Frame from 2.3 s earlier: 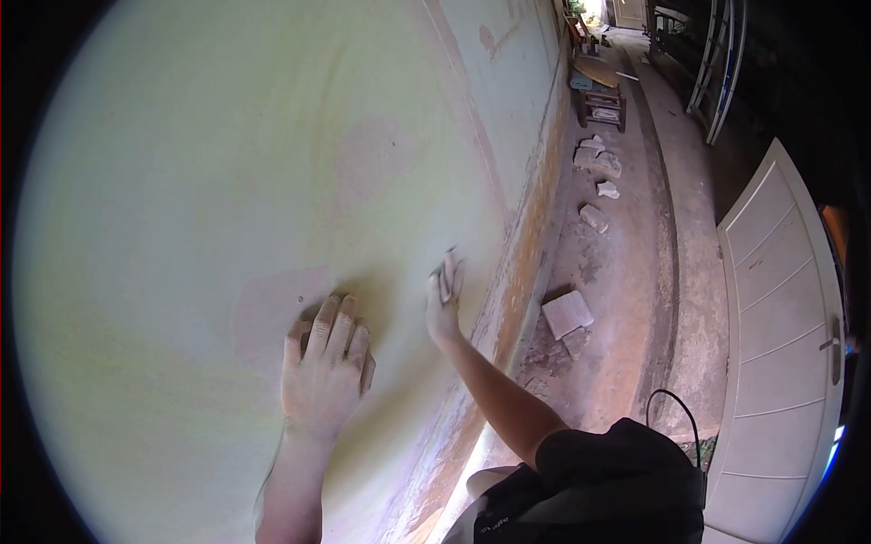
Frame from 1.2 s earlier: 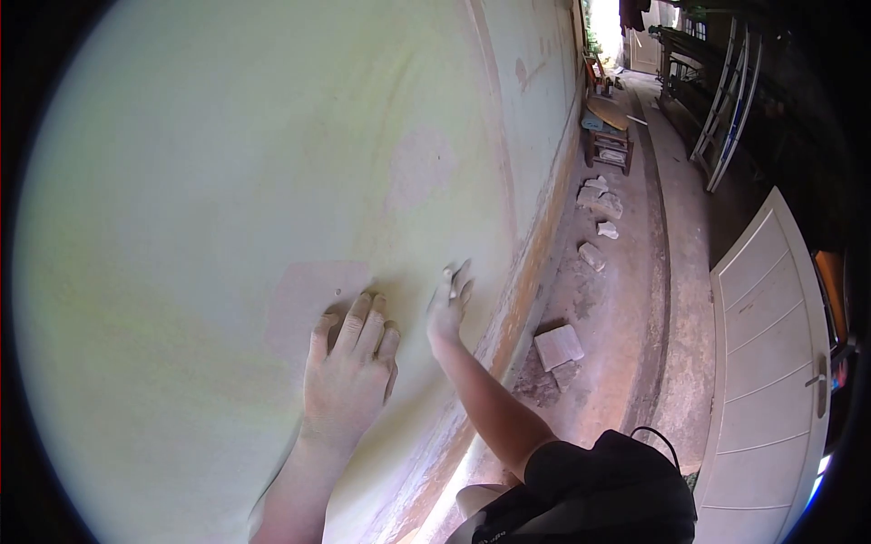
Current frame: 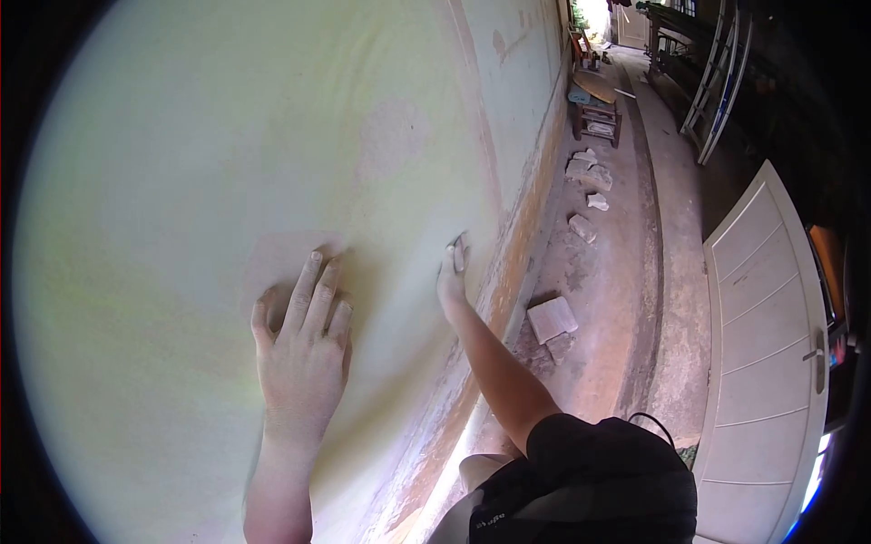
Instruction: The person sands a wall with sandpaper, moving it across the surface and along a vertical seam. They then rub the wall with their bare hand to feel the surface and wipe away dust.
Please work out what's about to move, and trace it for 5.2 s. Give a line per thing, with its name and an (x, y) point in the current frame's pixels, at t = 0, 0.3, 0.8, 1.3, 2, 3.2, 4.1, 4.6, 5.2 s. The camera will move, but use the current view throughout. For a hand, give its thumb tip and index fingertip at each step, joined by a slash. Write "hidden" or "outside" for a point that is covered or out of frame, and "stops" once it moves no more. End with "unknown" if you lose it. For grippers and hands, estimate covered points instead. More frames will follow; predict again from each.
small folded piece of sandpaper: (459, 253) (423, 327) (455, 312) (449, 337) (443, 352) (457, 336) (460, 323) (466, 298) (461, 312)
left hand: (333, 322)/(337, 306) (348, 333)/(353, 311) (376, 354)/(379, 331) (383, 368)/(386, 337) (397, 348)/(407, 325) (419, 326)/(428, 306) (424, 334)/(430, 314) stops
right hand: (447, 245)/(460, 234) (401, 341)/(422, 308) (444, 305)/(459, 296) (447, 332)/(451, 321) (439, 357)/(444, 340) (453, 338)/(456, 325) (456, 328)/(460, 311) (463, 301)/(467, 291) (458, 318)/(462, 304)

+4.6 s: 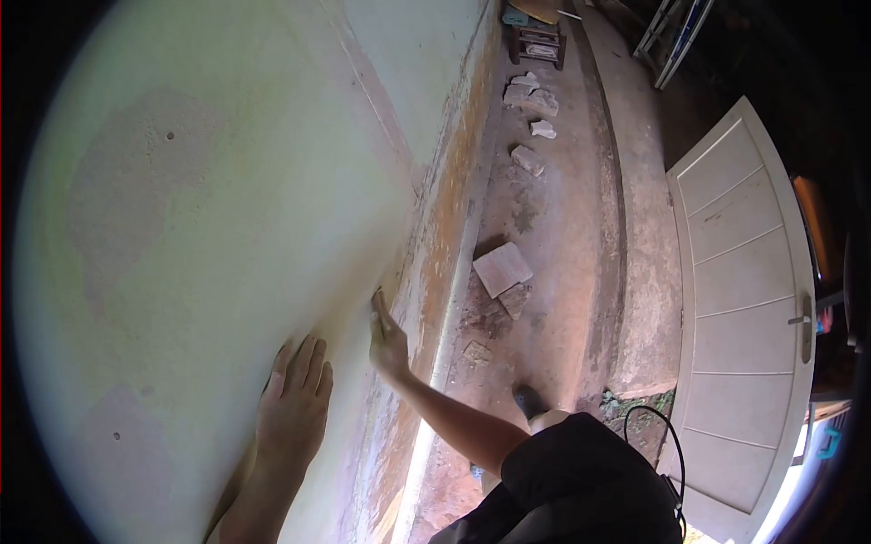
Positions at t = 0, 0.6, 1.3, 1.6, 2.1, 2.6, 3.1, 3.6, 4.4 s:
small folded piece of sandpaper: (377, 305) (373, 324) (343, 393) (387, 292) (389, 272) (388, 262) (387, 266) (390, 252) (402, 201)
right hand: (373, 312)/(379, 292) (371, 335)/(374, 312) (338, 405)/(341, 376) (381, 299)/(381, 282) (385, 280)/(383, 266) (384, 274)/(385, 251) (385, 274)/(385, 253) (386, 268)/(386, 245) (399, 214)/(399, 198)

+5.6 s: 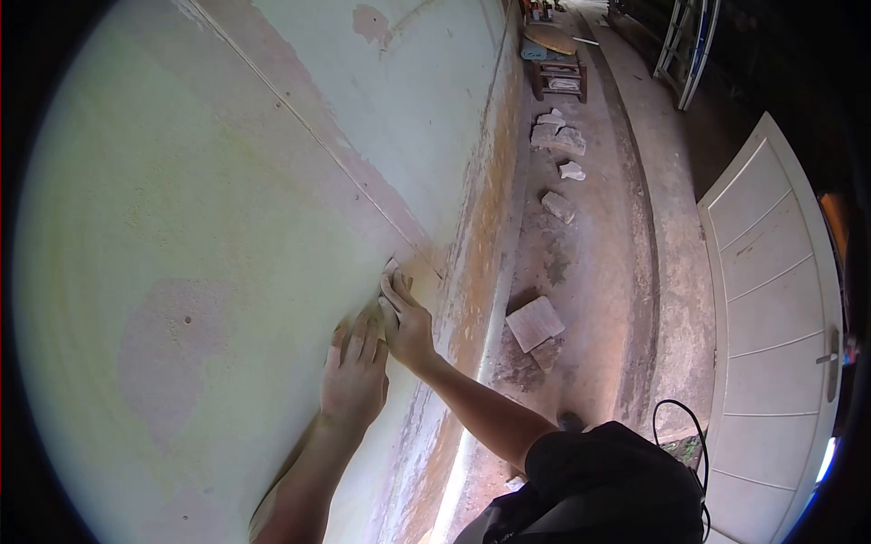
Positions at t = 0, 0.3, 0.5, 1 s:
small folded piece of sandpaper: (391, 276) (433, 266) (398, 290) (401, 304)
right hand: (382, 302)/(384, 276) (426, 271)/(427, 260) (394, 315)/(393, 292) (401, 328)/(404, 301)

